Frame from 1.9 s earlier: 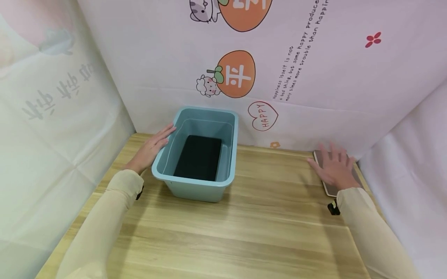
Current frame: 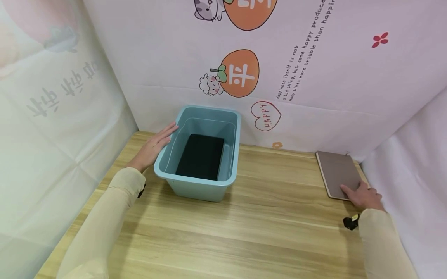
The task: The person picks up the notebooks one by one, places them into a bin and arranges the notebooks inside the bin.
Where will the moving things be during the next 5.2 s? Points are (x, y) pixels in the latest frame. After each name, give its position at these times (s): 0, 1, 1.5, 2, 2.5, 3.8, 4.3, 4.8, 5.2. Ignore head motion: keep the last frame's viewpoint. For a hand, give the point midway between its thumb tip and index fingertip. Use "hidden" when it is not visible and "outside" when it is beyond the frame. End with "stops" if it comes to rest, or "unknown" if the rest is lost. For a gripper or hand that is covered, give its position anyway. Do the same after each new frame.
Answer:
brown notebook: (340, 176) (342, 176) (342, 176) (340, 175) hidden hidden (322, 147) (308, 139) (296, 137)
right hand: (357, 183) (364, 182) (367, 181) (368, 179) unknown

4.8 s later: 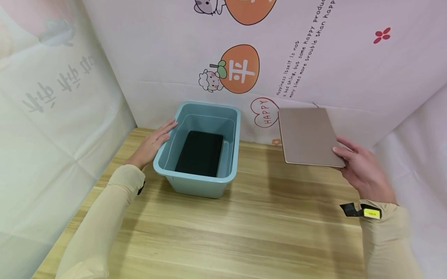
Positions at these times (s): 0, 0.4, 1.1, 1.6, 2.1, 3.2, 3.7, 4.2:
brown notebook: (309, 136) (297, 133) (276, 126) (265, 121) (253, 118) (218, 126) (207, 131) (202, 136)
right hand: (339, 140) (327, 137) (305, 128) (292, 122) (279, 116) (237, 120) (224, 126) (217, 132)

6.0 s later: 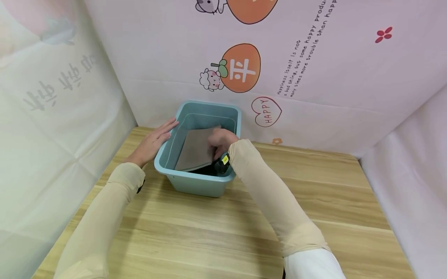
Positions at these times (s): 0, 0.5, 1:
right hand: (214, 141) (211, 137) (216, 125)

